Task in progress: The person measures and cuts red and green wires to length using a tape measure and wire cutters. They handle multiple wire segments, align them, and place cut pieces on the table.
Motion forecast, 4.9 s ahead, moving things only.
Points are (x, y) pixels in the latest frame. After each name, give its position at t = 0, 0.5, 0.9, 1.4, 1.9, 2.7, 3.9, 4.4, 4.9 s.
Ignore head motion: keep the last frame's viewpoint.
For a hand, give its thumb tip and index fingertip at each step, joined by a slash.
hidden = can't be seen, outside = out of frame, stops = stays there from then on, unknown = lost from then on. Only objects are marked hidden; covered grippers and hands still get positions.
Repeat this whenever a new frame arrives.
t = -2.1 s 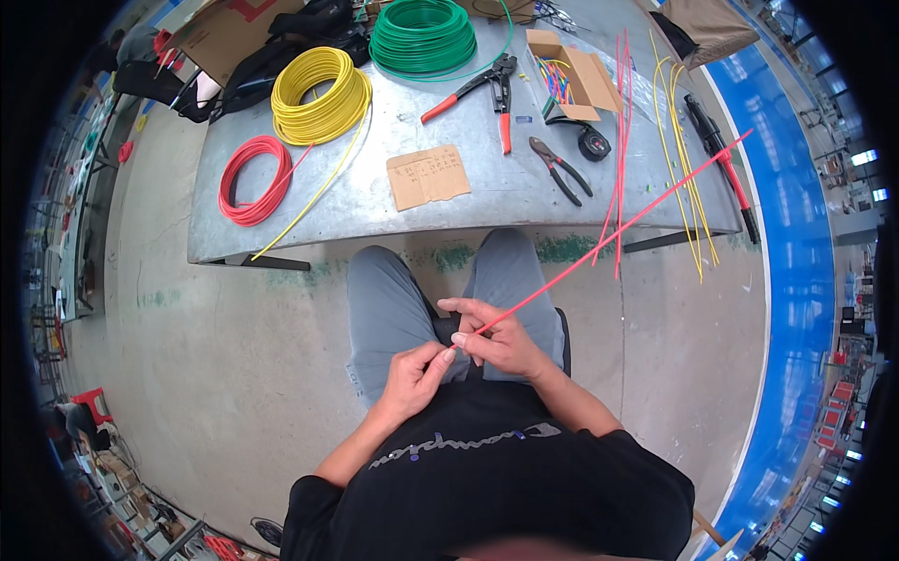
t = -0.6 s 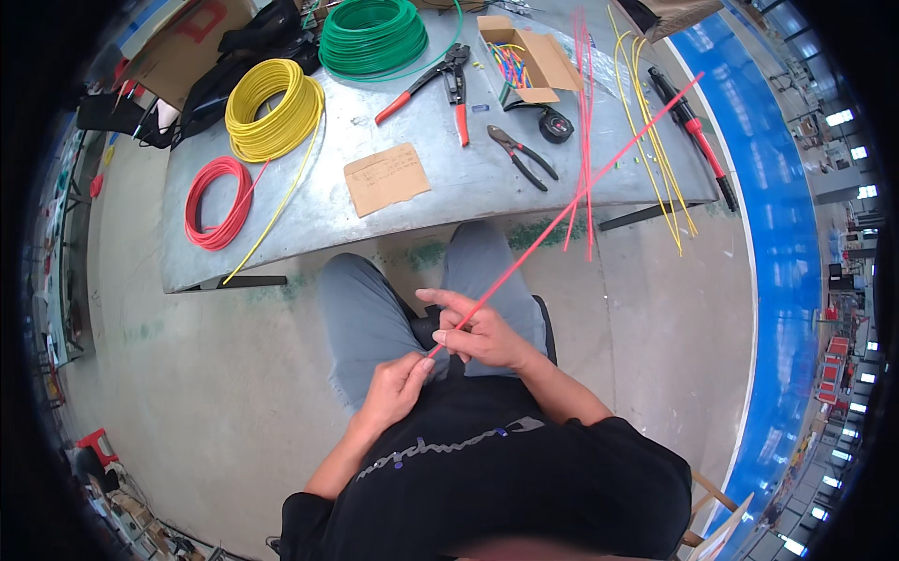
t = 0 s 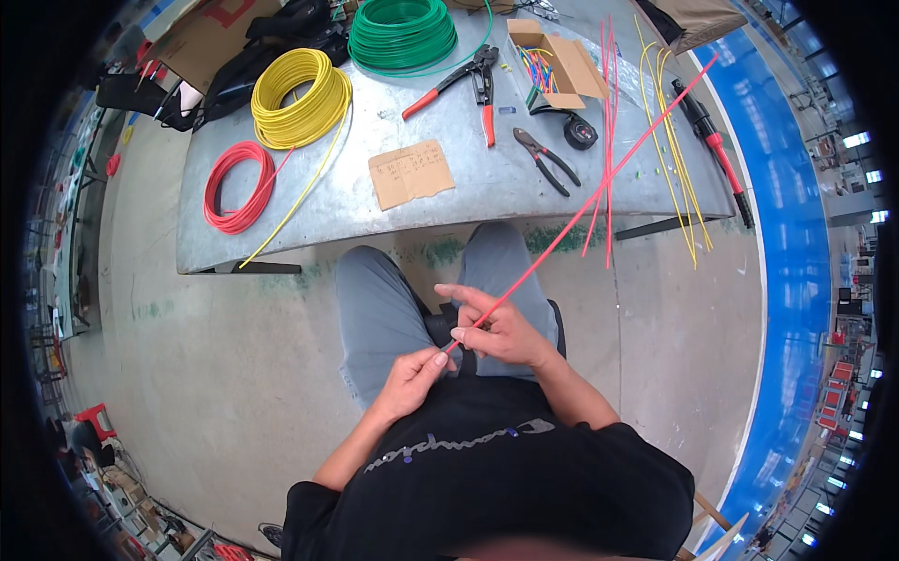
straight red wire segment: (587, 206) (580, 207) (576, 224) (583, 229) (583, 258) (574, 273) (564, 277) stops
left hand: (442, 356)/(450, 370) (443, 356)/(447, 368) (439, 358)/(439, 369) (434, 369)/(432, 382) (417, 387)/(415, 404) (402, 382)/(399, 386) (413, 380)/(411, 385) (413, 378)/(412, 384) (407, 377)/(404, 379)
right hand: (457, 333)/(439, 289) (458, 334)/(443, 285) (470, 327)/(462, 269) (508, 293)/(511, 234) (578, 243)/(583, 199) (593, 246)/(593, 204) (570, 259)/(567, 226) (573, 257)/(569, 224) (579, 252)/(579, 214)

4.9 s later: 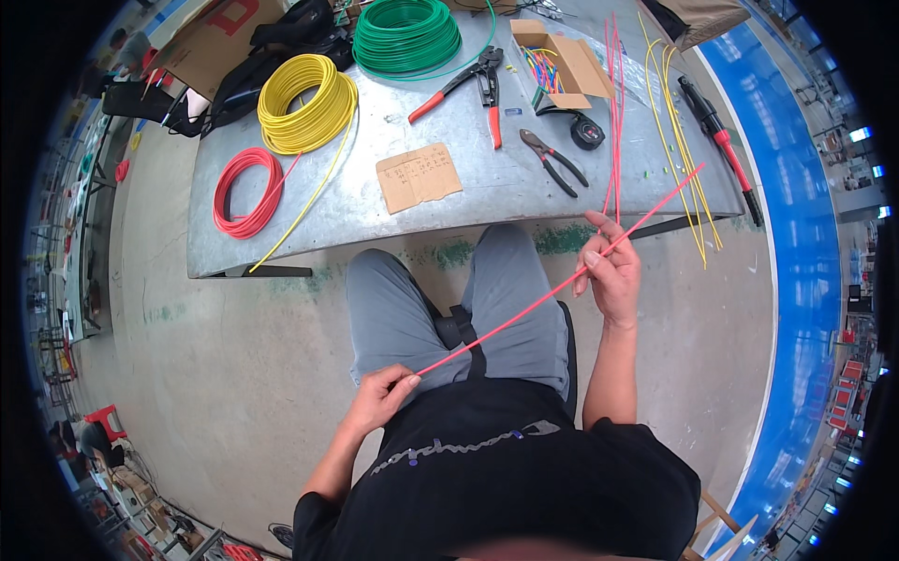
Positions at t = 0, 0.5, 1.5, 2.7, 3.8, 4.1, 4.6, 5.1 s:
straight red wire segment: (567, 282) (563, 272) (565, 228) (562, 219) (467, 188) (467, 188) (479, 183) (496, 149)
left hand: (416, 379)/(413, 382) (418, 374)/(416, 377) (430, 363)/(427, 366) (432, 359)/(434, 365) (431, 343)/(446, 350) (441, 343)/(457, 347) (455, 340)/(467, 340) (302, 206)/(285, 191)
right hand: (586, 254)/(586, 215) (556, 267)/(553, 227) (490, 301)/(480, 264) (516, 263)/(493, 275) (436, 292)/(428, 266) (445, 277)/(438, 248) (460, 243)/(456, 215) (497, 171)/(505, 153)

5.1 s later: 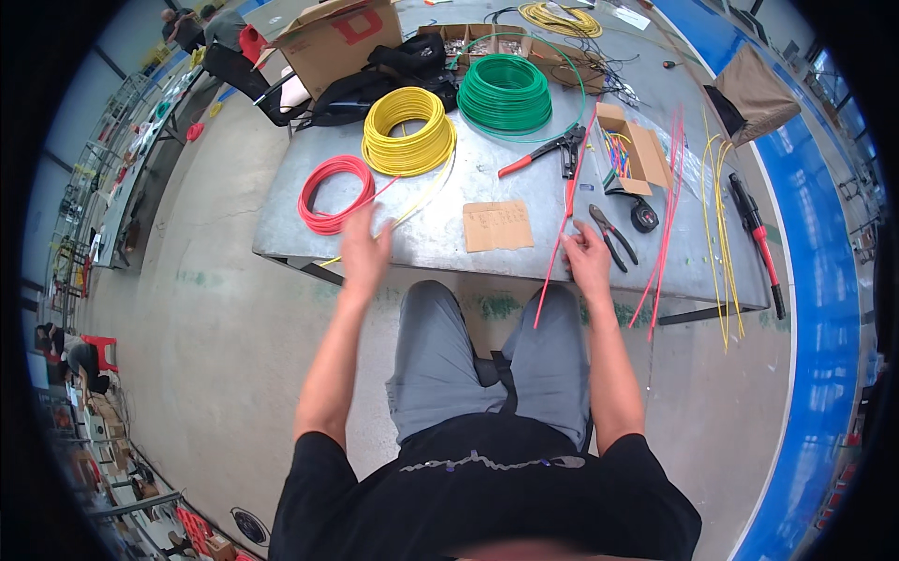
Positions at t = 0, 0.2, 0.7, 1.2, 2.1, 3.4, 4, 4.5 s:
coil of red wire: (336, 194) (337, 192) (336, 199) (342, 196) (343, 195) (356, 184) (331, 191) (343, 196)
left hand: (389, 222)/(377, 204) (349, 210)/(344, 200) (358, 206)/(358, 193) (302, 209)/(302, 201) (354, 62)/(356, 38) (303, 205)/(314, 181) (400, 172)/(402, 180) (413, 190)/(409, 179)
right hand: (563, 237)/(572, 223) (553, 243)/(557, 230) (417, 206)/(415, 207) (363, 135)/(359, 146) (403, 155)/(400, 153) (386, 190)/(377, 172) (381, 217)/(379, 176) (415, 116)/(404, 135)

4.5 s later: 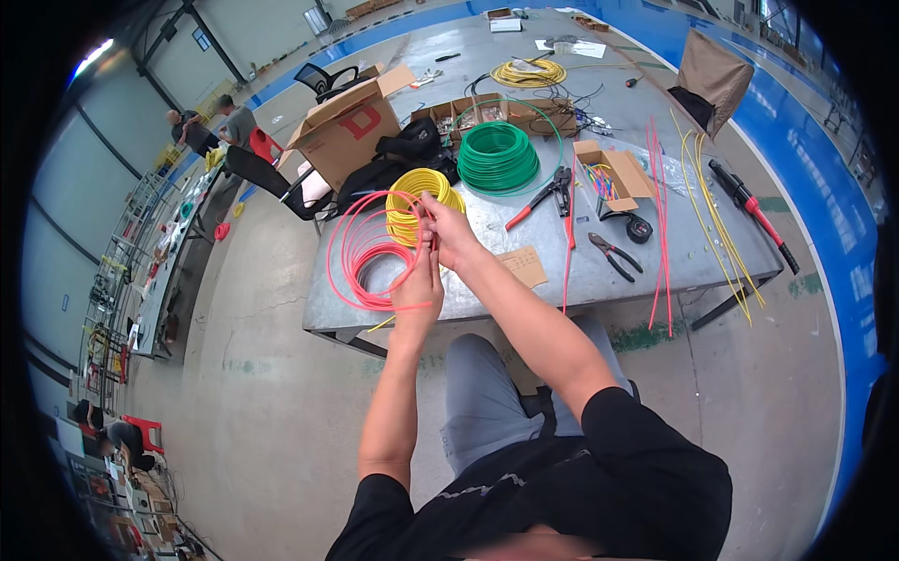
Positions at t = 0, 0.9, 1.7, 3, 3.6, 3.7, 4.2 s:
coil of red wire: (379, 265) (395, 283) (407, 282) (413, 271) (414, 272) (411, 273) (418, 270)
left hand: (435, 251)/(431, 243) (384, 334)/(382, 334) (480, 290)/(472, 291) (444, 342)/(435, 330) (518, 371)/(503, 358) (527, 369)/(516, 352) (541, 334)/(531, 329)
right hand: (425, 192)/(419, 209) (680, 67)/(672, 89) (693, 106)/(695, 121) (762, 171)/(755, 173) (740, 189)/(724, 185) (724, 204)/(706, 200) (616, 314)/(626, 295)

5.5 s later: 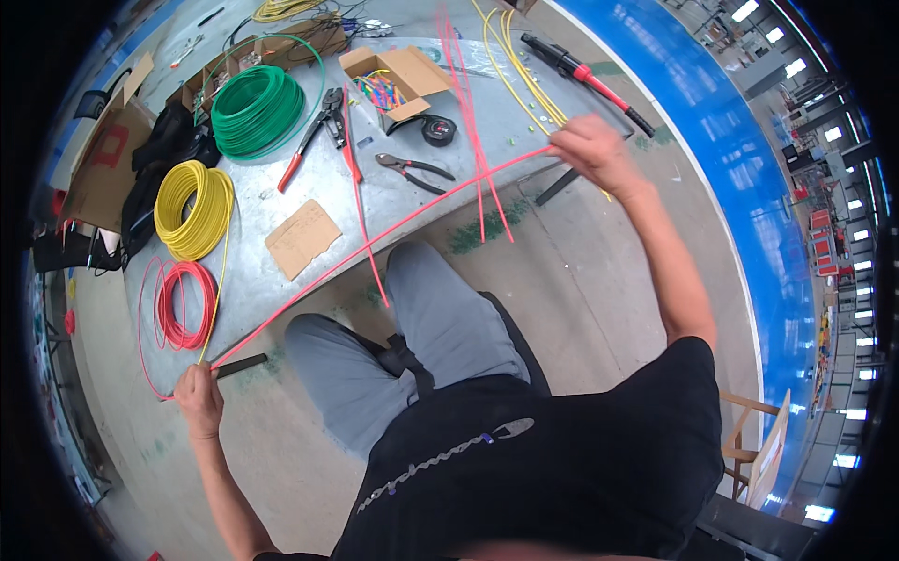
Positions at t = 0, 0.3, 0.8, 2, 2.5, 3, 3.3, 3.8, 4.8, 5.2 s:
black tape measure: (438, 130) (438, 130) (438, 130) (438, 130) (438, 130) (438, 130) (438, 130) (438, 130) (432, 127) (411, 200)
left hand: (213, 368)/(206, 368) (227, 382)/(208, 376) (292, 382)/(279, 374) (255, 372)/(252, 363) (334, 311)/(328, 303) (258, 333)/(252, 331) (235, 331)/(230, 328) (199, 347)/(195, 336) (311, 292)/(301, 287) (333, 261)/(338, 249)
right hand: (552, 153)/(557, 142) (550, 169)/(552, 155) (558, 172)/(555, 156) (591, 143)/(584, 132) (401, 275)/(411, 262) (448, 236)/(457, 226) (482, 216)/(485, 206) (495, 178)/(494, 168) (422, 144)/(442, 120) (410, 234)/(411, 186)

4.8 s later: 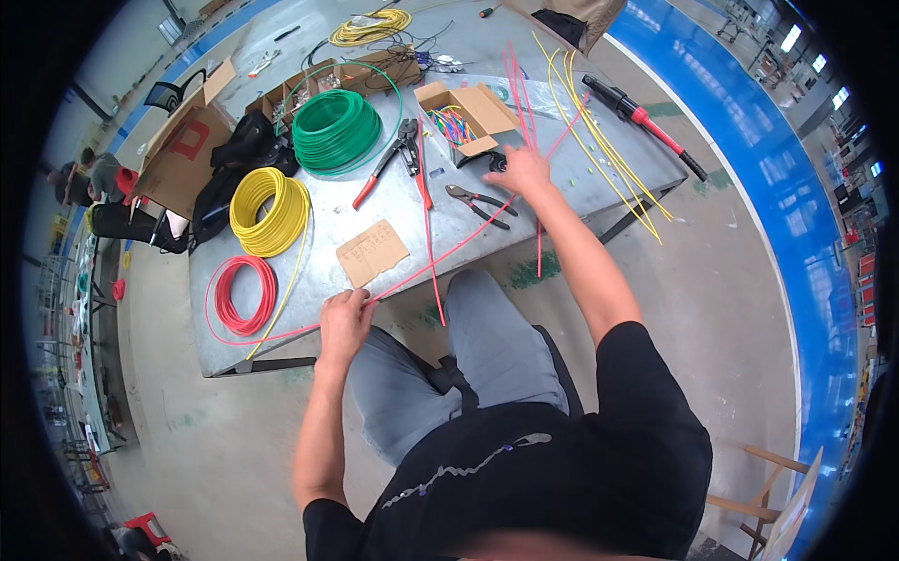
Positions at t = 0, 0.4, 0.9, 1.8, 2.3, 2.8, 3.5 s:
black tape measure: (499, 164) (475, 229) (409, 328) (440, 317) (388, 380) (376, 343) (404, 320)
left hand: (374, 303)/(365, 297) (399, 276)/(405, 266) (387, 310)/(402, 306) (451, 316)/(438, 309) (382, 377)/(382, 377) (387, 339)/(383, 347) (415, 312)/(414, 325)
right hand: (489, 179)/(509, 158) (472, 260)/(476, 217) (422, 345)/(418, 302) (450, 313)/(450, 301) (629, 174)/(621, 177) (577, 127)/(566, 138) (557, 125)/(558, 131)

